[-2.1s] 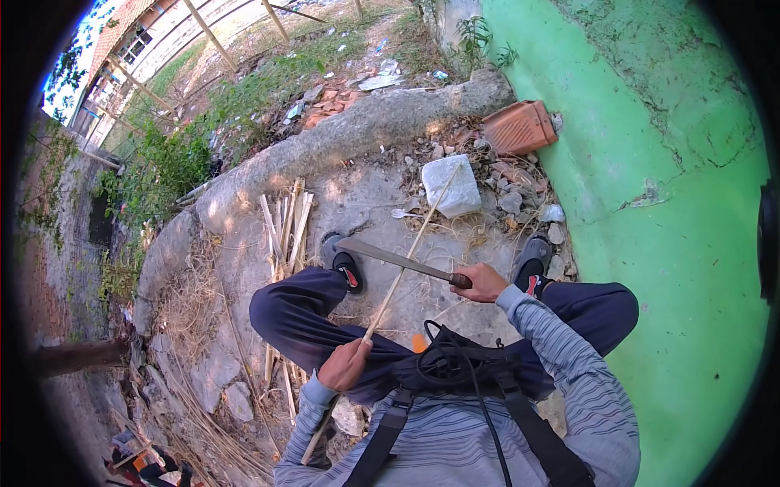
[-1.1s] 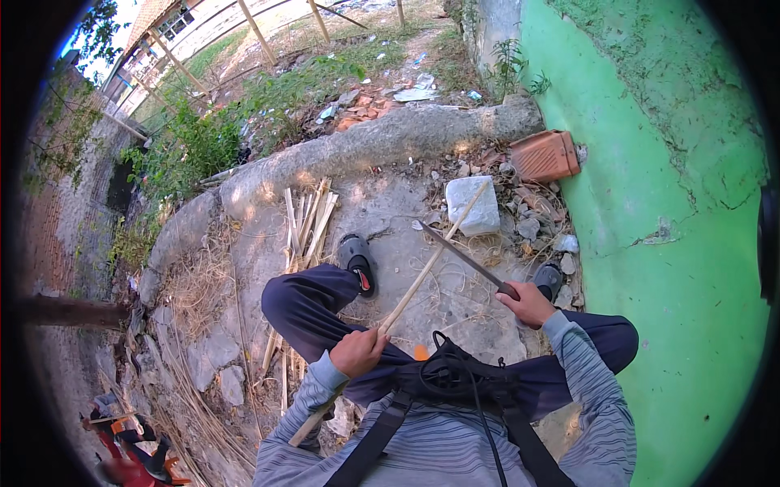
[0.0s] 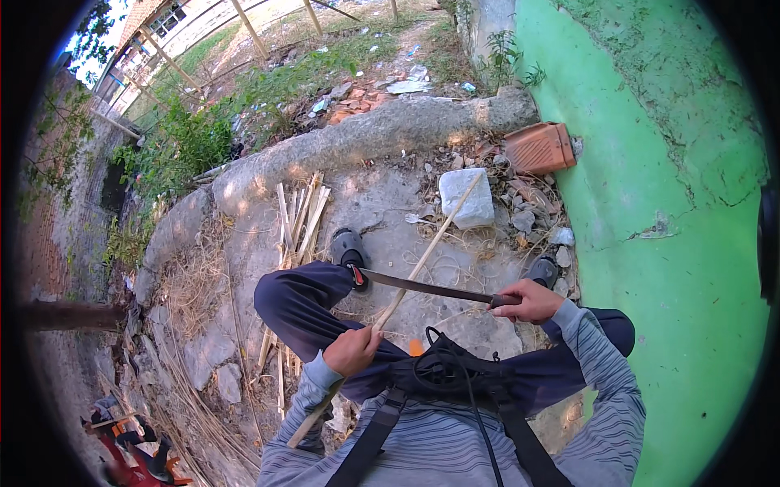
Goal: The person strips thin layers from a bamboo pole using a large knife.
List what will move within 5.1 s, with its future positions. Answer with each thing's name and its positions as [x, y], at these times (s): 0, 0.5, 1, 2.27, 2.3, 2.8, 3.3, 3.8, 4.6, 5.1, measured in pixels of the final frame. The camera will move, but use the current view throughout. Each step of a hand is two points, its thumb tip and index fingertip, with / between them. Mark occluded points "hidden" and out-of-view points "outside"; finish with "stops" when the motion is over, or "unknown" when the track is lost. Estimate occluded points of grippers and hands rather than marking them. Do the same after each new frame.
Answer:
long thin bamboo strip: [391, 308] [392, 306] [395, 305] [396, 308] [396, 307] [394, 308] [393, 306] [398, 310] [449, 311] [455, 306]
large knife with dark handle: [440, 291] [452, 283] [481, 243] [453, 261] [463, 250] [482, 231] [474, 242] [450, 275] [481, 278] [491, 262]
left hand: [382, 334]/[370, 342] [381, 332]/[369, 339] [381, 336]/[371, 340] [382, 337]/[373, 342] [382, 337]/[373, 342] [384, 337]/[373, 342] [383, 338]/[375, 338] [396, 332]/[381, 335] [447, 325]/[433, 324] [458, 318]/[443, 319]
right hand: [497, 306]/[501, 308] [503, 301]/[505, 304] [504, 278]/[508, 272] [492, 287]/[500, 289] [493, 281]/[503, 282] [497, 269]/[507, 265] [500, 279]/[509, 275] [489, 318]/[496, 306] [503, 332]/[510, 317] [495, 315]/[501, 311]

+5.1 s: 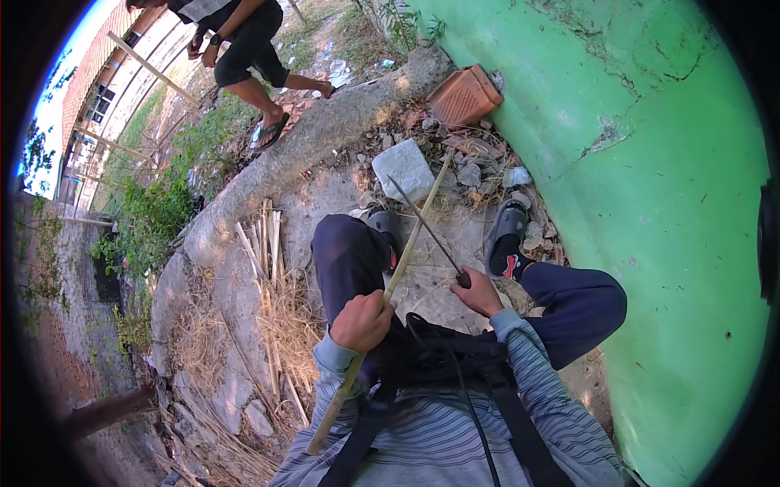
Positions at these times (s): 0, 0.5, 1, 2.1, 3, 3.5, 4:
large knife with dark handle: [430, 233] [433, 214] [432, 210] [417, 247] [419, 222] [431, 201] [426, 208]
left hand: [395, 305]/[381, 309] [389, 299]/[376, 307] [387, 301]/[375, 310] [382, 306]/[372, 315] [389, 313]/[377, 314] [387, 312]/[376, 316] [376, 308]/[374, 321]
right hand: [452, 285]/[459, 278] [443, 266]/[450, 265] [444, 261]/[451, 260] [456, 278]/[469, 275] [446, 255]/[462, 264] [445, 234]/[462, 242] [445, 254]/[453, 252]

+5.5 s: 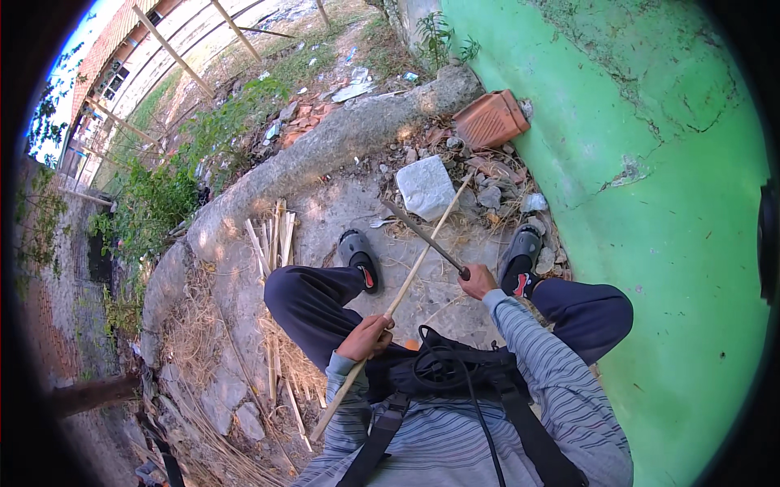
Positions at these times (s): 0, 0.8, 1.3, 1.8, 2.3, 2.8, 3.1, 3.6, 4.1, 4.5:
long thin bamboo strip: [394, 306] [376, 286] [356, 294] [332, 307] [352, 319] [367, 315] [399, 318] [417, 312] stops
large knife with dark handle: [427, 237] [444, 209] [439, 228] [409, 233] [396, 243] [396, 256] [409, 246] [408, 256] [409, 249] [413, 232]
left hand: [387, 317]/[393, 330] [343, 304]/[377, 295] [331, 315]/[345, 320] [288, 362]/[304, 353] [318, 406]/[331, 386] [353, 413]/[360, 398] [390, 421]/[409, 381] [441, 381]/[406, 370] [436, 376]/[401, 367] [432, 370]/[400, 365]
right hand: [461, 274]/[464, 272] [451, 253]/[462, 257] [448, 279]/[460, 286] [430, 284]/[442, 287] [432, 286]/[440, 288] [439, 292]/[448, 291] [449, 289]/[456, 288] [450, 298]/[458, 297] [446, 288]/[457, 288] [438, 278]/[446, 280]

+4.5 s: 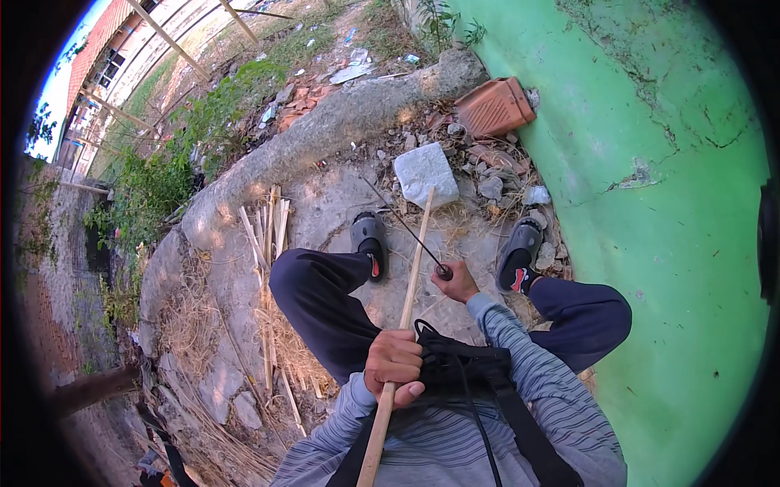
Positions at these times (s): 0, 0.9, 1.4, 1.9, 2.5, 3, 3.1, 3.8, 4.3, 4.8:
large knife with dark handle: [407, 226] [420, 215] [417, 216] [422, 205] [432, 210] [411, 237] [423, 223] [405, 249] [425, 225] [423, 220]
left hand: [423, 384]/[391, 377] [417, 378]/[391, 376] [409, 370]/[386, 369] [408, 371]/[390, 369] [416, 379]/[385, 372] [407, 396]/[374, 371] [406, 395]/[373, 371] [399, 392]/[375, 372] stops
right hand: [432, 275]/[440, 277] [432, 255]/[438, 257] [431, 252]/[438, 254] [437, 250]/[443, 252] [444, 254]/[451, 255] [460, 268]/[465, 264] [464, 259]/[470, 256] [463, 268]/[469, 262] [465, 258]/[474, 254] [461, 261]/[471, 255]

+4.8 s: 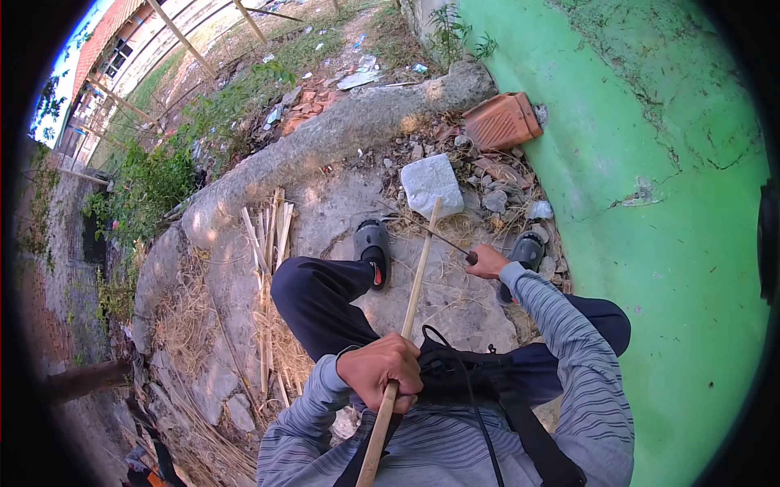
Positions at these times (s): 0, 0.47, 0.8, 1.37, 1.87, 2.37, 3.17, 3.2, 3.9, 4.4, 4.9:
long thin bamboo strip: [408, 324] [400, 326] [387, 326] [389, 325] [382, 319] [367, 311] [335, 303] [335, 304] [394, 331] [402, 331] [392, 331]
large knife with dark handle: [430, 231] [419, 234] [398, 253] [404, 235] [402, 230] [410, 223] [442, 225] [438, 224] [420, 238] [420, 257] [400, 256]
left hand: [411, 399]/[387, 385] [409, 397]/[381, 383] [396, 391]/[368, 378] [396, 387]/[370, 377] [386, 381]/[360, 372] [359, 361]/[349, 362] [307, 331]/[307, 342] [308, 334]/[308, 344] [401, 392]/[378, 371] [411, 393]/[392, 375] [400, 388]/[384, 377]
right hand: [467, 273]/[476, 268] [446, 279]/[456, 278] [431, 293]/[442, 290] [432, 285]/[443, 285] [431, 278]/[440, 277] [437, 266]/[445, 267] [446, 265]/[455, 266] [444, 268]/[454, 268] [449, 273]/[457, 279] [458, 296]/[471, 297] [441, 293]/[450, 289]

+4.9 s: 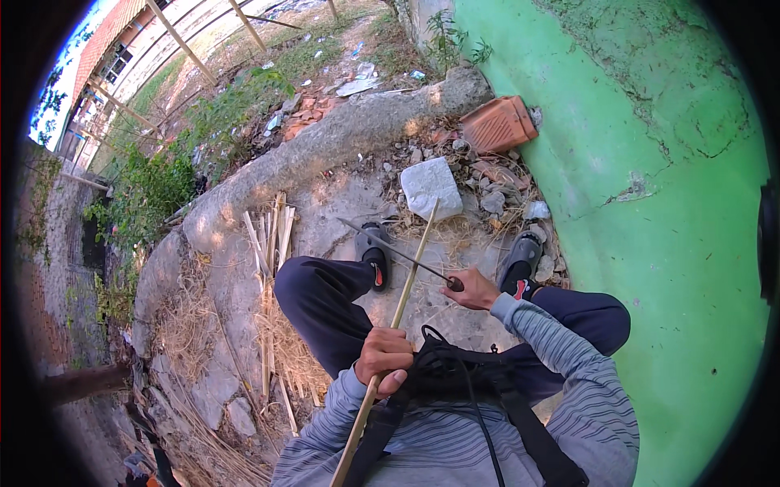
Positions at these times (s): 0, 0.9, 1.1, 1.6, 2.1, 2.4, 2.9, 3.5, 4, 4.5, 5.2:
long thin bamboo strip: [396, 320] [398, 315] [397, 315] [402, 313] [404, 311] [404, 310] [286, 240] [327, 147] [338, 144] [334, 163] [334, 165]
large knife with dark handle: [401, 253] [396, 250] [413, 230] [434, 225] [434, 215] [448, 215] [460, 232] [456, 240] [462, 240] [465, 244] [416, 181]
left hand: [405, 376]/[388, 367] [407, 376]/[391, 365] [407, 374]/[389, 364] [407, 376]/[394, 363] [407, 373]/[394, 360] [407, 376]/[393, 360] [254, 225]/[270, 234] [310, 103]/[329, 144] [312, 98]/[331, 139] [310, 115]/[328, 155] [310, 119]/[331, 158]
right hand: [442, 290]/[451, 285] [443, 281]/[450, 279] [443, 270]/[450, 269] [454, 257]/[461, 258] [452, 257]/[459, 259] [457, 254]/[466, 258] [463, 268]/[469, 277] [456, 288]/[462, 295] [458, 283]/[462, 294] [460, 282]/[465, 292] [437, 225]/[430, 249]

